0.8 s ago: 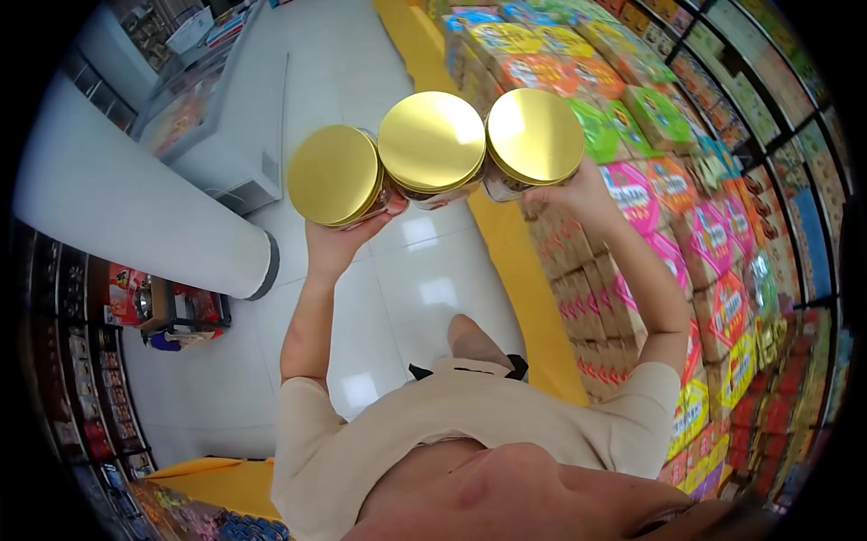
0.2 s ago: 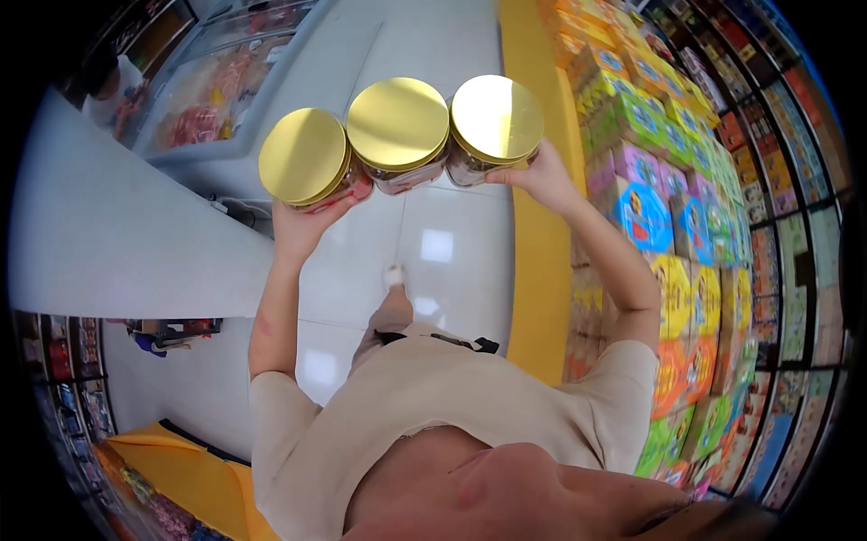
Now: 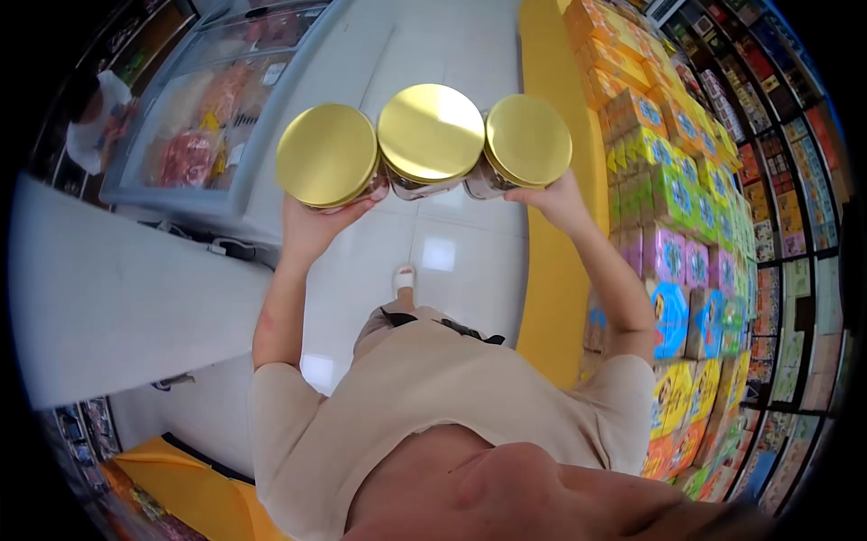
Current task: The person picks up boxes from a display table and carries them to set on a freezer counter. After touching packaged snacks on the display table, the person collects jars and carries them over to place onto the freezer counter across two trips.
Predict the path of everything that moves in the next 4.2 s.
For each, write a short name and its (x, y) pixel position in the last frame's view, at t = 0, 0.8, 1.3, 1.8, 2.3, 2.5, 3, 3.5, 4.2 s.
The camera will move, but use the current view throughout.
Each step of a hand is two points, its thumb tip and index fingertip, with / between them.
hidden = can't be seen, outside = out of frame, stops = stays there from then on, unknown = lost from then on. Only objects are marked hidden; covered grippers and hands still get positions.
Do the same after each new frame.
gold-lidded jar: (331, 158) outside outside outside outside stops
gold-lidded jar: (431, 139) outside outside outside outside stops
gold-lidded jar: (524, 145) outside outside outside stops
left hand: (371, 199)/(357, 172) outside outside outside outside outside outside (313, 11)/(304, 16) (275, 37)/(255, 44)
right hand: (503, 200)/(515, 149) outside outside outside outside outside outside outside outside

